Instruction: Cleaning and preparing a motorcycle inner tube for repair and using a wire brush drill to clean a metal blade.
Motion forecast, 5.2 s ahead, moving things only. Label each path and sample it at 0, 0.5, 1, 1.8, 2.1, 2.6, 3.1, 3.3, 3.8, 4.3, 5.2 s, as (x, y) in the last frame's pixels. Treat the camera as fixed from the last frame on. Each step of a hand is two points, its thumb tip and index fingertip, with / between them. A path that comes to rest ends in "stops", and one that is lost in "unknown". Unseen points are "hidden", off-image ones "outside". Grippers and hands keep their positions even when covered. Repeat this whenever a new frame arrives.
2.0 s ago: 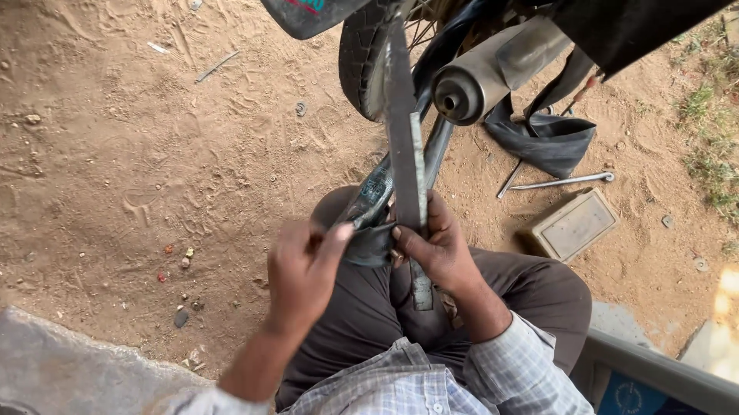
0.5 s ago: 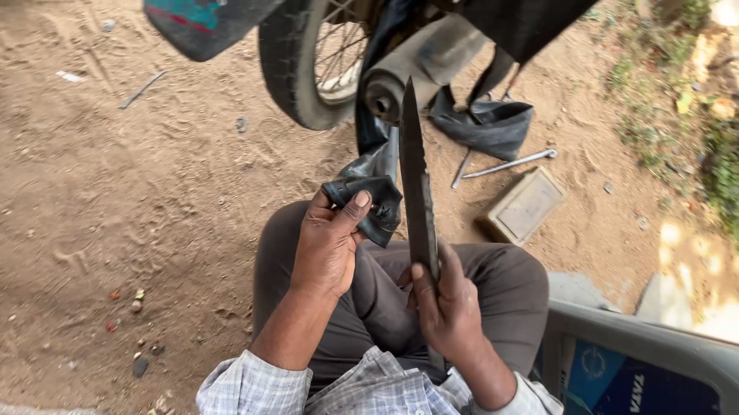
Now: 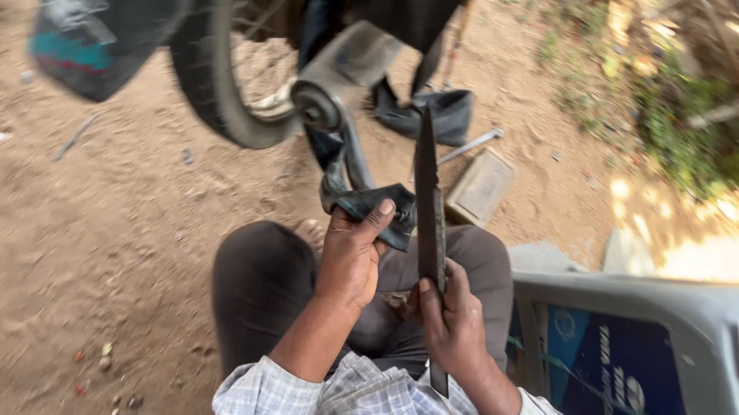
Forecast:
black motorcycle inner tube: (375, 212) (474, 237) (495, 236) (504, 235) (503, 232) (497, 231) (495, 232) (492, 233) (487, 233) (484, 234) (483, 228)
long metal knife blade: (431, 236) (528, 283) (532, 281) (524, 253) (513, 272) (536, 274) (524, 261) (512, 280) (539, 284) (522, 261) (520, 259)
small metal valve stem: (401, 216) (495, 260) (520, 262) hidden hidden (520, 255) (516, 256) (515, 257) (511, 258) hidden hidden
left hand: (385, 206)/(374, 195) (490, 237)/(489, 235) (512, 243)/(514, 237) (517, 241)/(516, 233) (517, 237)/(515, 229) (510, 237)/(507, 231) (509, 238)/(508, 230) (506, 237)/(504, 229) (501, 238)/(498, 232) (499, 238)/(499, 229) (496, 231)/(498, 226)
right hand: (425, 282)/(429, 258) (509, 324)/(510, 304) (512, 317)/(529, 295) (505, 319)/(535, 290) (494, 337)/(523, 306) (514, 315)/(540, 290) (501, 305)/(527, 279) (493, 321)/(515, 298) (515, 324)/(537, 302) (498, 306)/(520, 282) (500, 303)/(523, 278)

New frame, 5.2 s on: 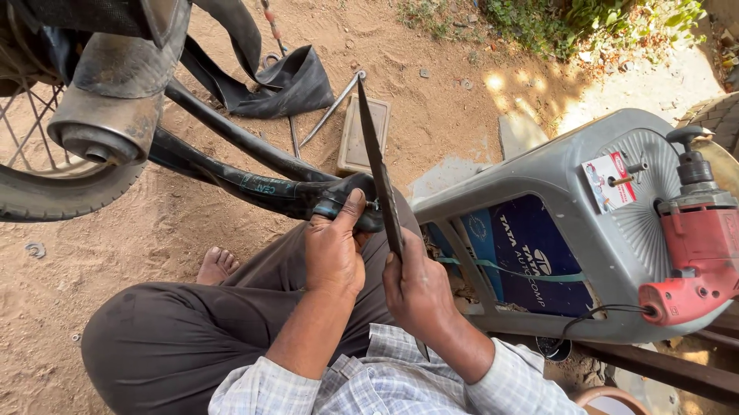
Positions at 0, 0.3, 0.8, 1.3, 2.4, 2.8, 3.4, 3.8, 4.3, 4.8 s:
black motorcycle inner tube: (343, 196) (341, 194) (343, 191) (339, 193) (335, 193) (332, 195) (321, 197) (292, 203) (219, 248) (154, 277)
long metal knife blade: (387, 207) (389, 224) (412, 227) (387, 209) (384, 208) (407, 242) (400, 168) (343, 154) (407, 101) (405, 88)
small metal valve stem: hidden hidden (373, 200) hidden hidden hidden (344, 213) (330, 208) (376, 134) (331, 134)
left hand: (356, 193)/(356, 186) (355, 191)/(355, 184) (354, 188)/(355, 181) (356, 191)/(362, 185) (354, 194)/(357, 184) (352, 199)/(353, 192) (331, 202)/(333, 202) (307, 209)/(311, 208) (196, 249)/(200, 233) (106, 304)/(127, 275)
right hand: (390, 256)/(395, 224) (394, 270)/(397, 242) (413, 273)/(416, 246) (398, 257)/(397, 227) (401, 247)/(403, 232) (426, 276)/(426, 264) (385, 226)/(385, 208) (326, 224)/(337, 204) (383, 133)/(399, 119) (382, 118)/(391, 110)

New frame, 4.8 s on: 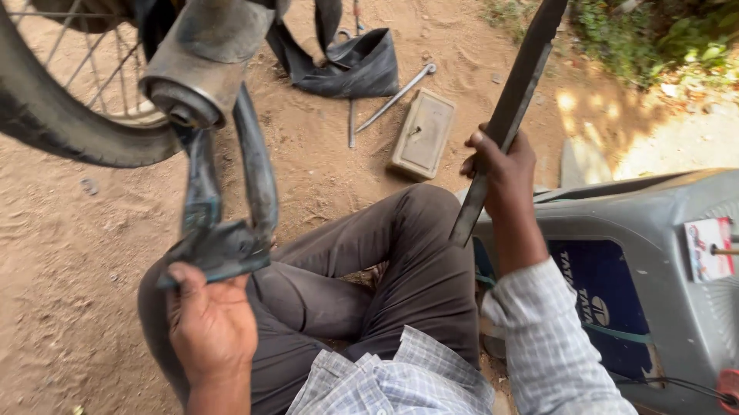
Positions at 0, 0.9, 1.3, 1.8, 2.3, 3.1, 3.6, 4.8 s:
black motorcycle inner tube: (222, 250) (253, 231) (268, 247) (316, 250) (293, 224) (113, 239) (75, 209) (186, 264)
long metal knife blade: (510, 110) (354, 163) (348, 212) (378, 269) (326, 285) (387, 236) (460, 247) (413, 240)
left hand: (174, 269)/(198, 243) (196, 229)/(228, 212) (214, 217)/(240, 219) (294, 221)/(306, 238) (251, 193)/(261, 189) (14, 261)/(70, 211) outside (120, 290)/(171, 231)
right hand: (477, 136)/(485, 128) (350, 240)/(343, 220) (351, 273)/(354, 260) (377, 276)/(377, 264) (374, 296)/(367, 281) (379, 281)/(377, 269) (428, 287)/(401, 296) (395, 300)/(378, 301)

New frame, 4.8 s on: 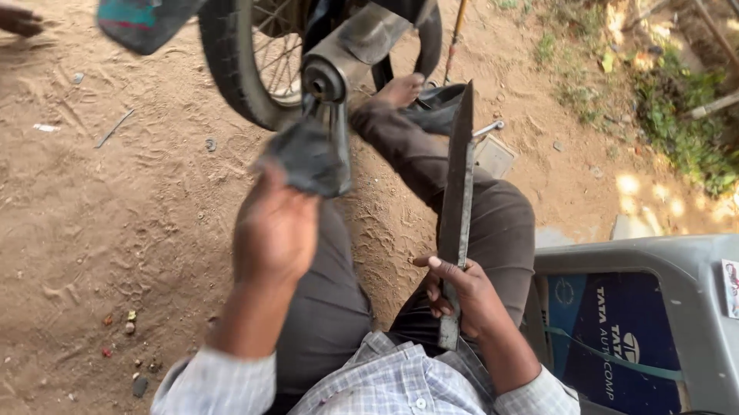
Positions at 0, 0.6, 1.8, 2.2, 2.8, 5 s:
black motorcycle inner tube: (304, 159) (319, 152) (325, 209) (329, 202) (278, 199) (278, 199)
long metal knife blade: (457, 213) (426, 91) (403, 167) (412, 143) (522, 163) (491, 104)
left hand: (257, 165)/(294, 141) (263, 132)/(306, 118) (271, 203)/(264, 212) (244, 211)/(231, 212) (444, 258)/(444, 258) (473, 182)/(463, 183)
right hand: (434, 260)/(416, 263) (396, 177)/(383, 166) (394, 223)/(395, 217) (400, 208)/(395, 196) (534, 196)/(520, 176) outside

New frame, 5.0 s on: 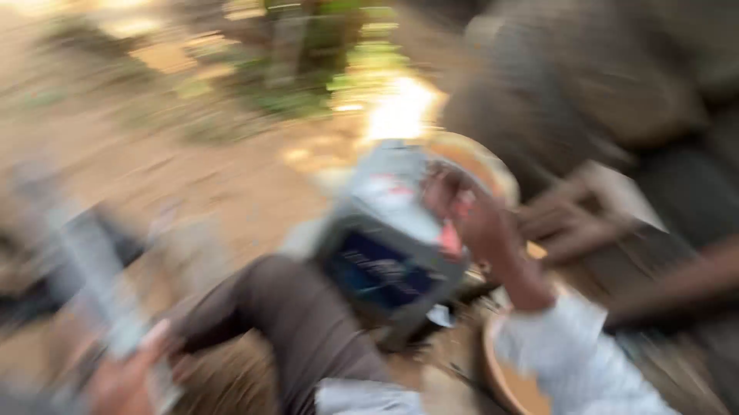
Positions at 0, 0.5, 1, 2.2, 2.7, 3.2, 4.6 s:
long metal knife blade: (98, 282) (76, 269) (53, 256) (25, 317) (22, 331) (38, 345) (142, 297)
red electric drill: (455, 225) (455, 225) (455, 225) (398, 158) (338, 229) (282, 294) (293, 292)
left hand: (182, 333)/(181, 338) (221, 231)/(222, 243) (132, 323)/(141, 327) (108, 365)/(116, 362) (115, 380)/(132, 387) (92, 413)/(132, 389) (145, 387)/(132, 389)

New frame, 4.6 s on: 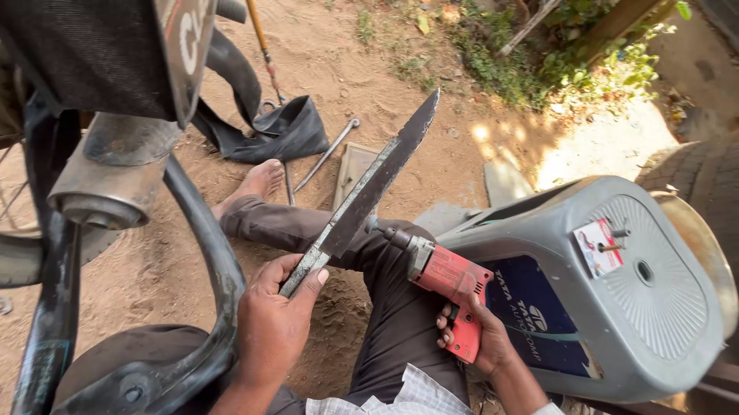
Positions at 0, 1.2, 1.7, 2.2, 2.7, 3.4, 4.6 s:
long metal knife blade: (364, 196) (308, 178) (299, 210) (298, 216) (288, 222) (315, 278) (292, 254)
red electric drill: (450, 280) (460, 323) (431, 300) (420, 287) (418, 297) (407, 305) (417, 307)
left hand: (322, 271)/(308, 262) (271, 275)/(263, 262) (270, 303)/(265, 294) (278, 312)/(282, 306) (274, 311)/(278, 307) (311, 325)/(318, 334) (271, 316)/(282, 321)
right hand: (476, 294)/(450, 310) (490, 325)/(446, 330) (454, 306)/(422, 321) (461, 289)/(427, 311) (459, 293)/(422, 307) (436, 312)/(411, 328) (451, 313)/(420, 330)

